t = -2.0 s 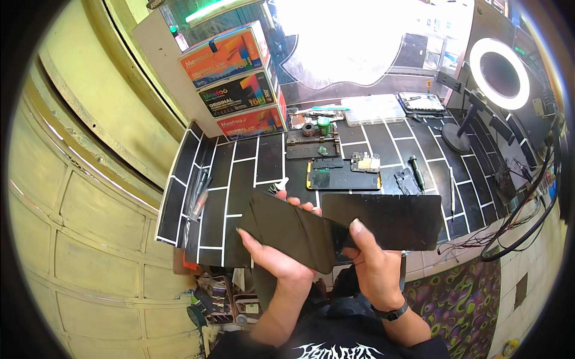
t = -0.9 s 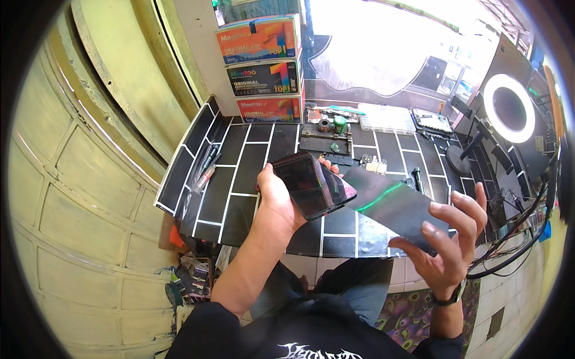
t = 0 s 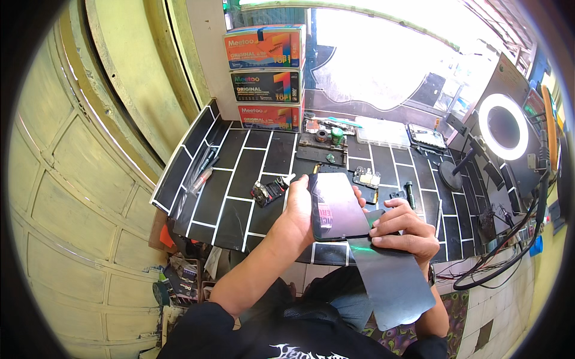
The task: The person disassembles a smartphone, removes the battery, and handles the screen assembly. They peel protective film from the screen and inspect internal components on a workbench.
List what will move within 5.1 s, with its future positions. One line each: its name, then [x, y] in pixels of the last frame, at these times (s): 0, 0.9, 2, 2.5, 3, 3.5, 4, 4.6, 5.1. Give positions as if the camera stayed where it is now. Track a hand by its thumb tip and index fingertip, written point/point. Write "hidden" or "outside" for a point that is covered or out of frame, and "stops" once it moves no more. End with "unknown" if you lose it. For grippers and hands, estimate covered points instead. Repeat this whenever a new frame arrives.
black smartphone screen assembly: [337, 206] [337, 206] [332, 200] [331, 199] [329, 198] [343, 193] [328, 213] [330, 215] [326, 220]
thin dark plastic film sheet: [388, 274] [361, 274] [381, 264] [381, 266] [372, 267] [406, 257] [392, 276] [393, 281] [391, 283]
left hand: [304, 174]/[349, 179] [302, 176]/[351, 181] [282, 177]/[331, 176] [277, 177]/[328, 173] [276, 179]/[326, 175] [305, 191]/[315, 160] [319, 234]/[279, 172] [322, 243]/[274, 175] [321, 239]/[281, 182]
right hand: [374, 250]/[375, 242] [361, 253]/[359, 241] [361, 258]/[357, 243] [360, 256]/[357, 245] [360, 258]/[353, 244] [377, 244]/[389, 231] [372, 266]/[371, 256] [371, 271]/[369, 258] [363, 271]/[365, 260]

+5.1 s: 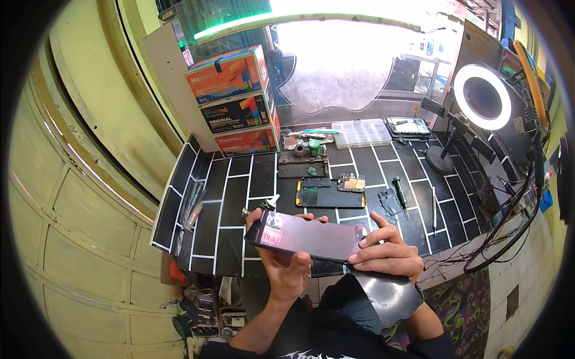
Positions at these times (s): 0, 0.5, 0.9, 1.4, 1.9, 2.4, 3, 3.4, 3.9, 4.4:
black smartphone screen assembly: [307, 237] [308, 240] [307, 248] [311, 250] [315, 251] [299, 244] [304, 244] [306, 241] [305, 243] [308, 250]
thin dark plastic film sheet: [385, 287] [378, 292] [376, 299] [370, 299] [355, 301] [294, 299] [292, 293] [303, 292] [332, 292] [326, 299]
left hand: [303, 257]/[261, 207] [315, 269]/[257, 212] [324, 286]/[248, 221] [324, 292]/[250, 224] [329, 289]/[257, 226] [245, 230]/[287, 205] [276, 262]/[261, 204] [289, 263]/[259, 208] [311, 273]/[253, 222] [313, 270]/[250, 236]
right hand: [355, 280]/[354, 269] [354, 275]/[348, 271] [355, 284]/[345, 279] [351, 285]/[343, 277] [343, 293]/[338, 278] [392, 261]/[392, 227] [360, 261]/[354, 267] [367, 251]/[361, 261] [342, 279]/[334, 274] [339, 280]/[332, 275]

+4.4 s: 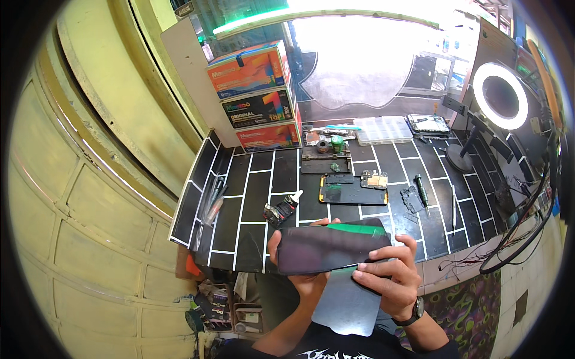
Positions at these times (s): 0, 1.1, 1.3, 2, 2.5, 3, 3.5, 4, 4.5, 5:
black smartphone screen assembly: [333, 247] [363, 267] [368, 262] [336, 249] [335, 247] [348, 260] [365, 259] stops
thin dark plastic film sheet: [349, 296] [398, 279] [402, 275] [385, 248] [383, 234] [387, 217] [395, 197] [390, 194] stops
left hand: [338, 267]/[275, 231] [335, 257]/[301, 220] [323, 249]/[316, 226] [303, 231]/[358, 244] [294, 233]/[355, 238] [315, 243]/[369, 258] [336, 244]/[382, 257] [346, 242]/[383, 257] stops
right hand: [362, 278]/[357, 273] [398, 253]/[399, 231] [403, 248]/[404, 225] [385, 262]/[387, 234] [393, 239]/[403, 222] [409, 212]/[415, 197] [399, 198]/[393, 189] [380, 202]/[379, 191] [381, 201]/[377, 195] [375, 208]/[374, 200]

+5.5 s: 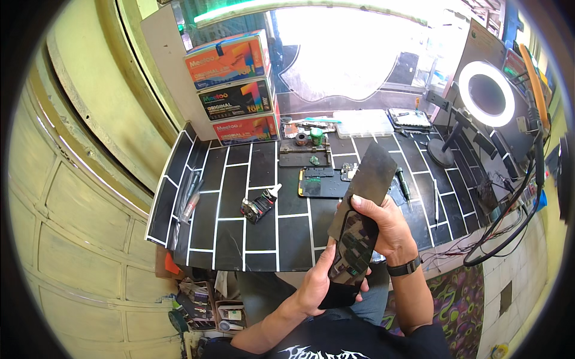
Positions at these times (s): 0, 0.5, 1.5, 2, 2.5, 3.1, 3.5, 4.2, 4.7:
black smartphone screen assembly: [350, 256] [354, 255] [351, 256] [352, 255] [353, 257] [354, 257] [363, 257] [357, 263] [356, 261]
thin dark plastic film sheet: [365, 188] [365, 190] [359, 196] [359, 200] [357, 202] [359, 202] [364, 195] [357, 207] [354, 206]
left hand: [327, 242]/[365, 253] [328, 242]/[368, 254] [330, 244]/[367, 253] [331, 242]/[367, 252] [334, 246]/[368, 256] [341, 247]/[369, 254] [343, 245]/[373, 255] [341, 250]/[369, 255] [339, 250]/[367, 253]
right hand: [356, 198]/[351, 195] [360, 195]/[352, 193] [356, 198]/[350, 193] [359, 193]/[348, 191] [357, 198]/[350, 198] [363, 195]/[349, 197] [371, 189]/[353, 196] [363, 195]/[351, 201] [363, 190]/[346, 197]

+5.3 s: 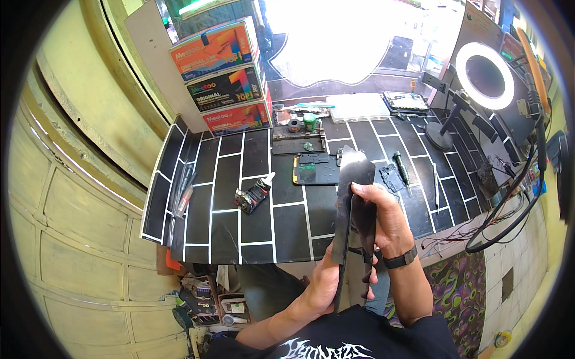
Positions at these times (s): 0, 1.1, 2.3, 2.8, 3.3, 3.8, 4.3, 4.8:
thin dark plastic film sheet: [350, 199] [348, 200] [347, 208] [343, 213] [342, 213] [341, 217] stops
left hand: [338, 239]/[370, 243] [339, 243]/[368, 244] [331, 241]/[371, 246] [328, 238]/[371, 244] [330, 239]/[369, 240] [332, 244]/[368, 243] [335, 248]/[368, 243] [340, 256]/[362, 237]

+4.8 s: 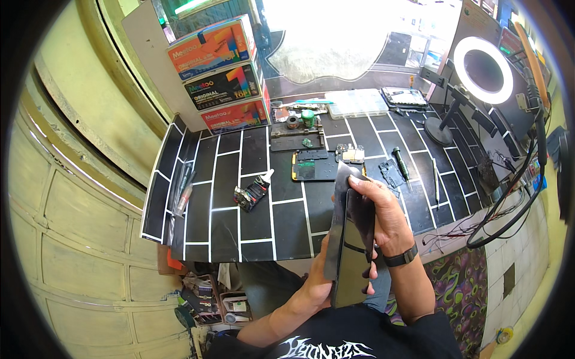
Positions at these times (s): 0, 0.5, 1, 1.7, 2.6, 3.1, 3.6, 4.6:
black smartphone screen assembly: [356, 247] [358, 245] [357, 246] [357, 247] [353, 245] [355, 243] [354, 245] [339, 198]
thin dark plastic film sheet: [341, 215] [341, 216] [340, 221] [338, 223] [337, 222] [336, 225] [334, 229] [329, 194]
left hand: [340, 253]/[362, 233] [335, 241]/[367, 232] [330, 240]/[367, 237] [329, 243]/[367, 238] [333, 242]/[361, 229] [328, 232]/[361, 223] [330, 236]/[364, 230] [348, 225]/[322, 182]
right hand: [358, 178]/[345, 184] [363, 173]/[347, 181] [358, 177]/[348, 178] [360, 180]/[348, 180] [357, 176]/[345, 181] [360, 173]/[348, 181] [357, 178]/[346, 183] [352, 230]/[352, 147]

